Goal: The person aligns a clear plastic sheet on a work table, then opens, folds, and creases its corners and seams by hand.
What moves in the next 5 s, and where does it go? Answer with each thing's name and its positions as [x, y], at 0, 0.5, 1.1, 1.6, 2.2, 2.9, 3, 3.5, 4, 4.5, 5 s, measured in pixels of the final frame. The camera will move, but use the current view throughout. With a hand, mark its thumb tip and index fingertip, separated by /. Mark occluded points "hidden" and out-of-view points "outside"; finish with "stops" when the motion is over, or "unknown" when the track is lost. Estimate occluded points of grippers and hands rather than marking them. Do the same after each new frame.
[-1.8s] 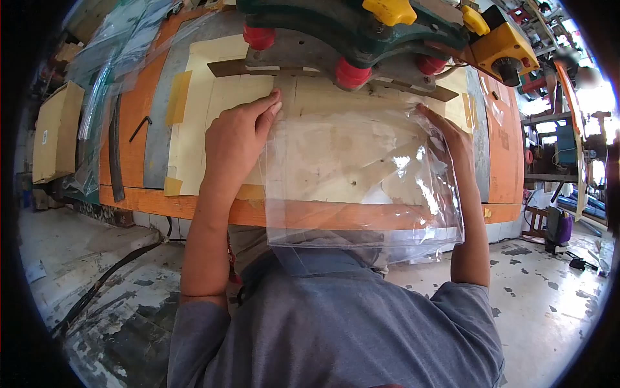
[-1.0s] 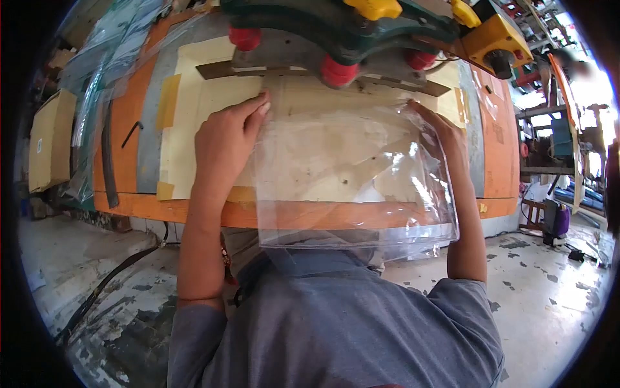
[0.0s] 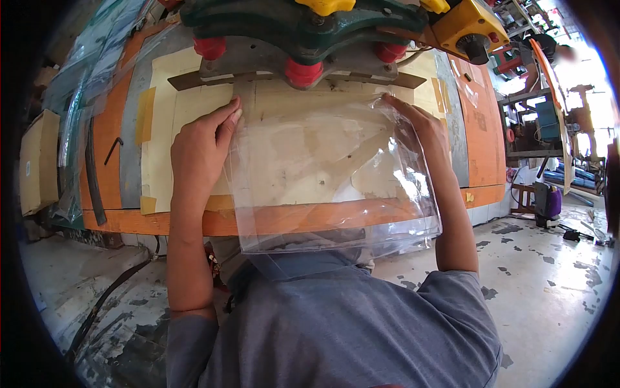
left hand: [236, 115]/[236, 103] [237, 114]/[237, 102] [237, 115]/[236, 101] [238, 114]/[238, 101] [237, 114]/[236, 98] [238, 114]/[223, 121] stops
right hand: [403, 125]/[389, 99] [403, 124]/[389, 98] [402, 125]/[390, 100] [401, 123]/[389, 99] [400, 120]/[387, 98] [409, 99]/[406, 113] [402, 101]/[403, 117] [400, 106]/[402, 115] stops

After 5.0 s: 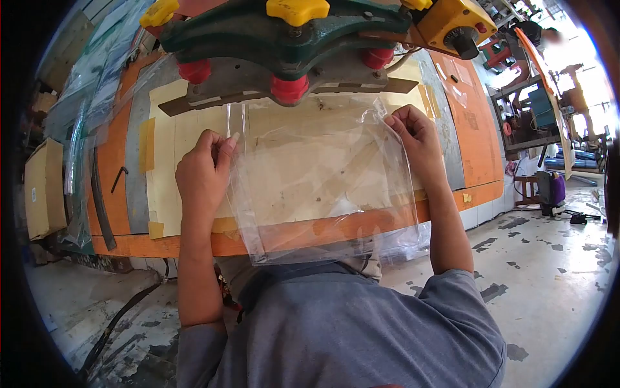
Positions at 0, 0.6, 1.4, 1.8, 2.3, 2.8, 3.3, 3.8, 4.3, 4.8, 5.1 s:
clear plastic sheet pouch: [322, 178] [322, 177] [319, 179] [319, 180] [320, 186] [322, 187] [321, 188] [322, 190] [322, 195] [324, 193] [322, 209]
left hand: [232, 139]/[221, 149] [232, 139]/[220, 150] [230, 139]/[219, 150] [229, 142]/[219, 150] [229, 155]/[222, 165] [233, 155]/[221, 160] [235, 154]/[221, 156] [235, 159]/[222, 158] [238, 156]/[225, 157] [230, 182]/[229, 176] [190, 266]/[203, 246]
right hand: [387, 118]/[392, 125] [388, 118]/[393, 126] [392, 118]/[398, 126] [394, 118]/[399, 126] [398, 125]/[402, 138] [399, 123]/[405, 139] [396, 122]/[403, 136] [395, 122]/[407, 140] [395, 122]/[404, 137] [405, 135]/[407, 145] [415, 163]/[413, 150]

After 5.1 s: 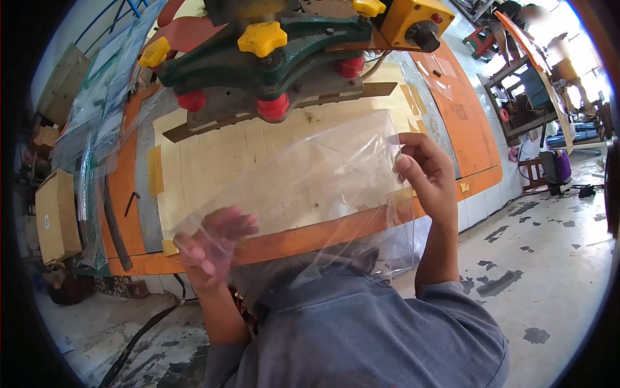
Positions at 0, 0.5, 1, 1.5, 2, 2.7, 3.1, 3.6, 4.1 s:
clear plastic sheet pouch: [312, 209] [320, 256] [302, 315] [273, 294] [232, 256] [324, 232] [361, 263] [336, 239] [337, 237]
left hand: [200, 269]/[210, 250] [156, 315]/[173, 311] [262, 317]/[301, 284] [196, 339]/[275, 276] [145, 330]/[130, 234] [162, 270]/[177, 194] [179, 231]/[259, 252] [163, 236]/[170, 239] [155, 251]/[182, 242]
right hand: [397, 158]/[396, 146] [388, 226]/[401, 172] [337, 308]/[326, 242] [396, 310]/[349, 198] [348, 237]/[351, 215] [495, 219]/[490, 182] [510, 202]/[502, 181] [496, 204]/[485, 171] [490, 198]/[480, 183]

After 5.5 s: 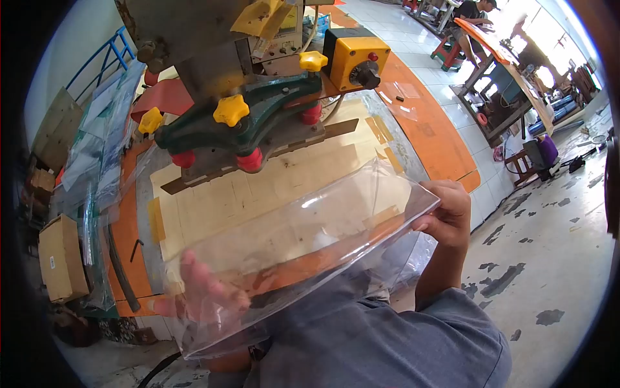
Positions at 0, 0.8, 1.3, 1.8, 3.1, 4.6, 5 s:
clear plastic sheet pouch: [305, 257] [342, 221] [373, 263] [365, 266] [277, 251] [276, 259] [282, 317]
left hand: [152, 303]/[183, 249] [280, 265]/[284, 210] [332, 272]/[345, 232] [342, 271]/[350, 238] [161, 226]/[162, 218] [165, 219]/[161, 227] [111, 262]/[120, 262]
right hand: [408, 233]/[413, 210] [459, 134]/[463, 111] [361, 257]/[359, 218] [369, 246]/[367, 231] [435, 136]/[433, 149] [402, 186]/[401, 180] [406, 259]/[398, 241]

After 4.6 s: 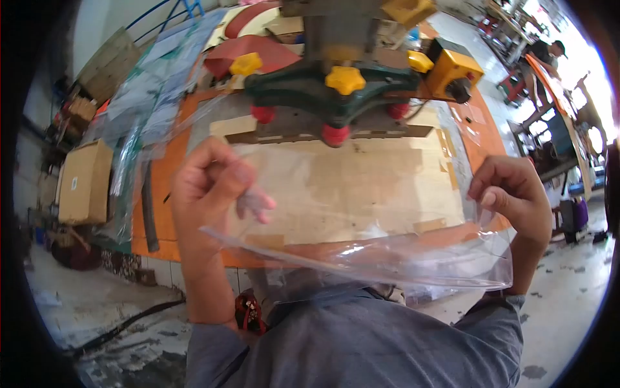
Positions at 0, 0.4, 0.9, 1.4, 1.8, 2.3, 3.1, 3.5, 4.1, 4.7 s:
clear plastic sheet pouch: [363, 233] [373, 289] [352, 240] [356, 242] [374, 276] [352, 239] [352, 239] [345, 243] [360, 242] [368, 244]
left hand: [250, 163]/[239, 170] [171, 192]/[176, 196] [189, 178]/[187, 193] [197, 189]/[195, 192] [209, 181]/[204, 188] [227, 164]/[218, 175] [236, 181]/[232, 187] [237, 194]/[260, 200] [279, 205]/[283, 198] [282, 198]/[301, 206]
right hand: [480, 197]/[477, 192] [476, 259]/[477, 240] [467, 197]/[430, 203] [458, 227]/[435, 232] [505, 239]/[442, 252] [453, 180]/[438, 199] [432, 203]/[434, 208] [438, 205]/[442, 207] [459, 187]/[460, 196] [467, 190]/[467, 196]

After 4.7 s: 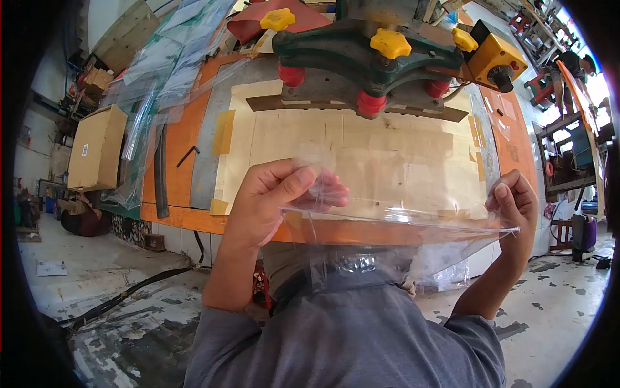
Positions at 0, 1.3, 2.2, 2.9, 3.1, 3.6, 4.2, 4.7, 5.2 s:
clear plastic sheet pouch: [397, 228] [402, 233] [411, 235] [407, 232] [409, 231] [412, 224] [394, 220] [398, 222] [404, 224]
left hand: [310, 167]/[329, 178] [299, 172]/[302, 165] [286, 170]/[286, 163] [298, 174]/[300, 163] [297, 170]/[298, 163] [291, 166]/[293, 158] [310, 171]/[319, 166] [307, 166]/[319, 180] [317, 175]/[324, 176]
right hand: [501, 184]/[499, 191] [480, 213]/[484, 211] [496, 207]/[494, 207] [486, 202]/[484, 206] [488, 204]/[486, 207] [493, 196]/[492, 196] [492, 189]/[492, 190] [497, 190]/[499, 192] [503, 191]/[503, 192]

